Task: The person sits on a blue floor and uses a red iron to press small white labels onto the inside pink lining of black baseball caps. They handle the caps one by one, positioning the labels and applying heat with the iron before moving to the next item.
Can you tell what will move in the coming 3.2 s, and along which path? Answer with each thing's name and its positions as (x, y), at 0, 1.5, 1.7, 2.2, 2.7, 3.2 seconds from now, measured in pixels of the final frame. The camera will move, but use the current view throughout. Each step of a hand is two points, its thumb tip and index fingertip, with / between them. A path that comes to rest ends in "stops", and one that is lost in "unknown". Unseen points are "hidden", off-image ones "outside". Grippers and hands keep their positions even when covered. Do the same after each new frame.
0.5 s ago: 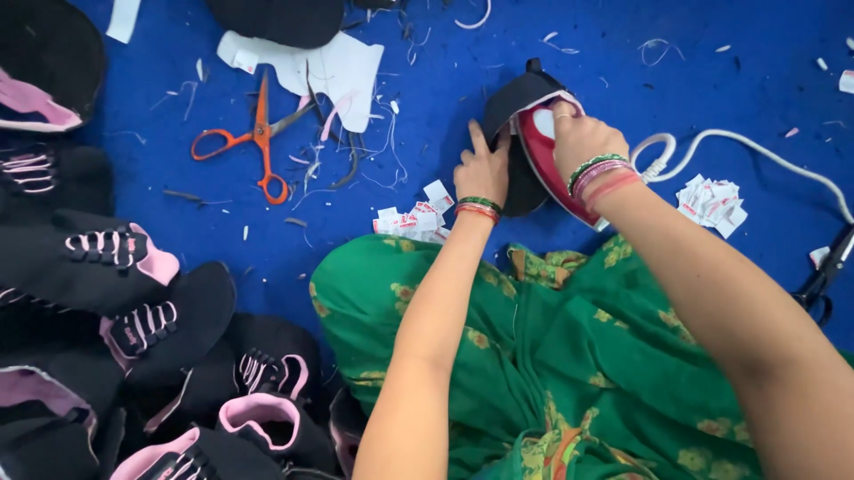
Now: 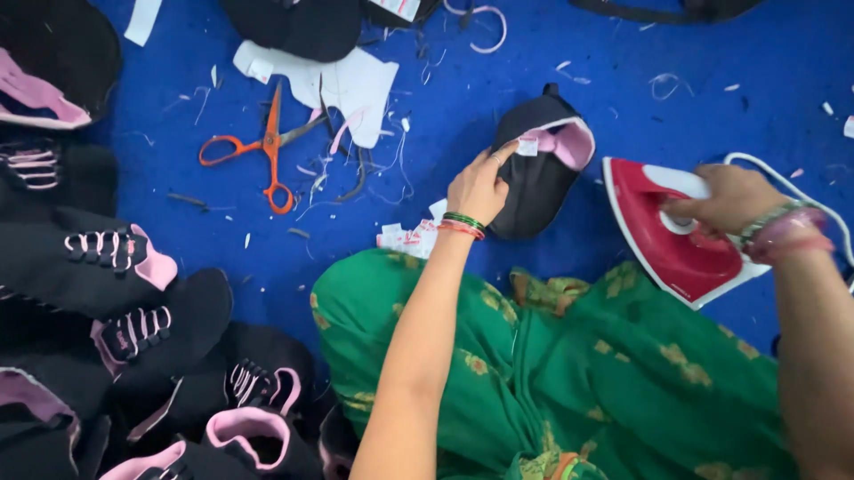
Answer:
red and white iron: (674, 233) (664, 142) stops
black cap with pink lining: (540, 163) (124, 175) stops
black cap with pink lining: hidden (316, 156) (474, 186) (534, 189) (529, 188) (532, 195)
left hand: (495, 176)/(514, 136) (298, 193)/(270, 178) (452, 224)/(443, 206) (408, 203)/(410, 194) (450, 230)/(440, 222) (473, 213)/(467, 203)
right hand: (669, 206)/(692, 186) (493, 246)/(490, 234) (511, 227)/(507, 208) (586, 213)/(604, 197) (508, 248)/(517, 193) (510, 253)/(524, 201)

